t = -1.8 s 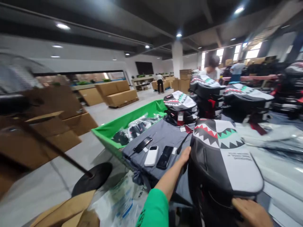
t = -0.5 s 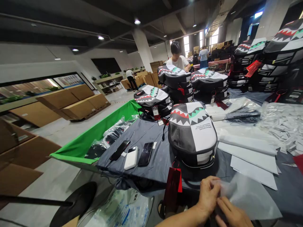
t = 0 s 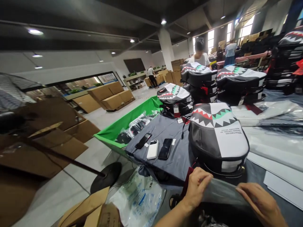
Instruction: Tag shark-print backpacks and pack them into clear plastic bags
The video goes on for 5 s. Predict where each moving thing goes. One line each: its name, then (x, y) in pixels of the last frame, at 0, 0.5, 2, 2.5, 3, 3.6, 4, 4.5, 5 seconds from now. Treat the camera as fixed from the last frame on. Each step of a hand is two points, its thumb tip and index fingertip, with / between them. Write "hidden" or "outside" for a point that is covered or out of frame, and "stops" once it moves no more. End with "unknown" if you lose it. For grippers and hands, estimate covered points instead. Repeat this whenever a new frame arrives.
translucent white wrapping sheet: (223, 194) (214, 174) (226, 176) (223, 175) (232, 164) (235, 161) (233, 171) (220, 174) (223, 170)
left hand: (211, 176)/(213, 178) (209, 170)/(209, 169) (216, 177)/(217, 176) (214, 181)/(207, 175) (214, 169)/(211, 157) (211, 160)/(211, 157) (211, 167)/(210, 165) (213, 183)/(207, 174) (214, 174)/(220, 168)
right hand: (238, 192)/(236, 189) (233, 176)/(221, 172) (239, 178)/(237, 178) (237, 173)/(240, 179) unknown

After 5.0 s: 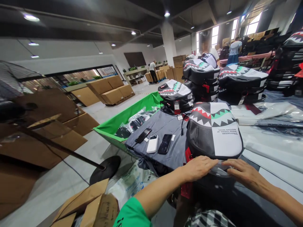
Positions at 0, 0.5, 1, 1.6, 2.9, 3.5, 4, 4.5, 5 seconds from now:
shark-print backpack: (214, 134) (215, 132) (215, 133) (214, 135) (216, 130) (220, 132) (214, 133) (214, 134) (222, 134)
translucent white wrapping sheet: (220, 165) (220, 167) (219, 171) (215, 172) (225, 166) (230, 167) (238, 168) (240, 170) (243, 172)
left hand: (211, 168)/(218, 163) (212, 172)/(210, 173) (209, 172)/(208, 170) (204, 174)/(205, 174) (230, 175)/(224, 170) (230, 172)/(228, 159) (232, 176)/(229, 179) (228, 175)/(226, 176) (240, 195)/(229, 179)
right hand: (231, 169)/(227, 173) (228, 160)/(231, 170) (225, 165)/(231, 169) (239, 177)/(230, 175) (234, 166)/(234, 163) (236, 164)/(232, 166) unknown

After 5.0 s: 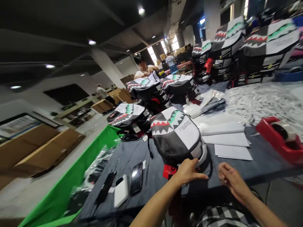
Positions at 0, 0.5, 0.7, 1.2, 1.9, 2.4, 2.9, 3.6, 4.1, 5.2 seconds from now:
shark-print backpack: (177, 136) (176, 136) (175, 136) (176, 136) (180, 137) (177, 132) (151, 169) (162, 156) (165, 155) (161, 152)
translucent white wrapping sheet: (203, 158) (202, 156) (202, 156) (201, 155) (197, 163) (199, 153) outside (162, 210) (158, 200) (162, 195)
translucent white wrapping sheet: (233, 152) (233, 152) (233, 152) (233, 152) (233, 152) (233, 152) (233, 152) (233, 152) (226, 149) (225, 184)
piece of clear tape: (214, 168) (201, 165) (201, 164) (199, 163) hidden hidden hidden hidden hidden hidden
left hand: (207, 179)/(197, 171) (200, 163)/(198, 168) (200, 163)/(201, 163) (199, 163)/(199, 154) (170, 155)/(165, 148) (172, 154)/(168, 149) unknown
right hand: (222, 163)/(224, 171) (201, 164)/(200, 167) (199, 163)/(199, 166) (201, 165)/(207, 172) (206, 152)/(206, 150) (204, 121)/(200, 117) (151, 183)/(139, 181) (199, 181)/(195, 178) (222, 153)/(225, 152) unknown

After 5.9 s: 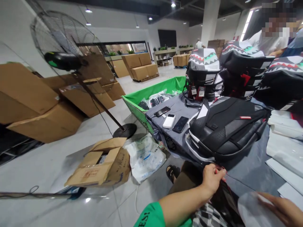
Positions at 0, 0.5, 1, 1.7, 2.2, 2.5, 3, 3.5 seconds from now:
translucent white wrapping sheet: (247, 191) (227, 169) (224, 165) (223, 167) (223, 174) (237, 186) (243, 188) (248, 189)
left hand: (228, 169)/(224, 174) (228, 181)/(229, 185) (213, 163)/(216, 171) (217, 163)/(214, 166) (212, 158)/(211, 161) (212, 161)/(212, 166) (214, 161)/(211, 162) (218, 161)/(218, 166)

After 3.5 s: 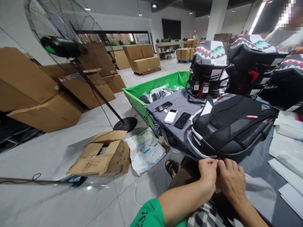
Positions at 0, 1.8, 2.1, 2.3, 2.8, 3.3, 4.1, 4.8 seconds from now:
shark-print backpack: (232, 127) (219, 129) (221, 128) (227, 132) (228, 130) (228, 130) (232, 136) (232, 138)
translucent white wrapping sheet: (196, 149) (194, 150) (194, 151) (197, 153) (196, 152) (196, 152) (196, 152) (200, 160)
translucent white wrapping sheet: (251, 189) (243, 197) (242, 198) (248, 204) (230, 176) (227, 173) (235, 183) (248, 197)
piece of clear tape: hidden hidden outside (259, 190) (224, 166) (223, 166) hidden hidden
left hand: (221, 160)/(220, 165) (229, 170)/(220, 168) (231, 170)/(223, 172) (232, 168)/(225, 172) (230, 169)/(227, 167) (225, 163)/(224, 164) (217, 182)/(218, 182) (230, 177)/(225, 184)

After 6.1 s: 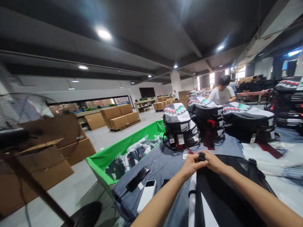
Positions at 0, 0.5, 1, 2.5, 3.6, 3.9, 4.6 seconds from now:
shark-print backpack: (230, 192) (237, 197) (235, 194) (228, 188) (230, 195) (227, 184) (236, 201)
left hand: (208, 161)/(204, 161) (208, 147)/(205, 155) (229, 163)/(227, 150) (223, 201)/(221, 197) (215, 175)/(214, 167) (214, 165)/(213, 161) (215, 177)/(215, 172)

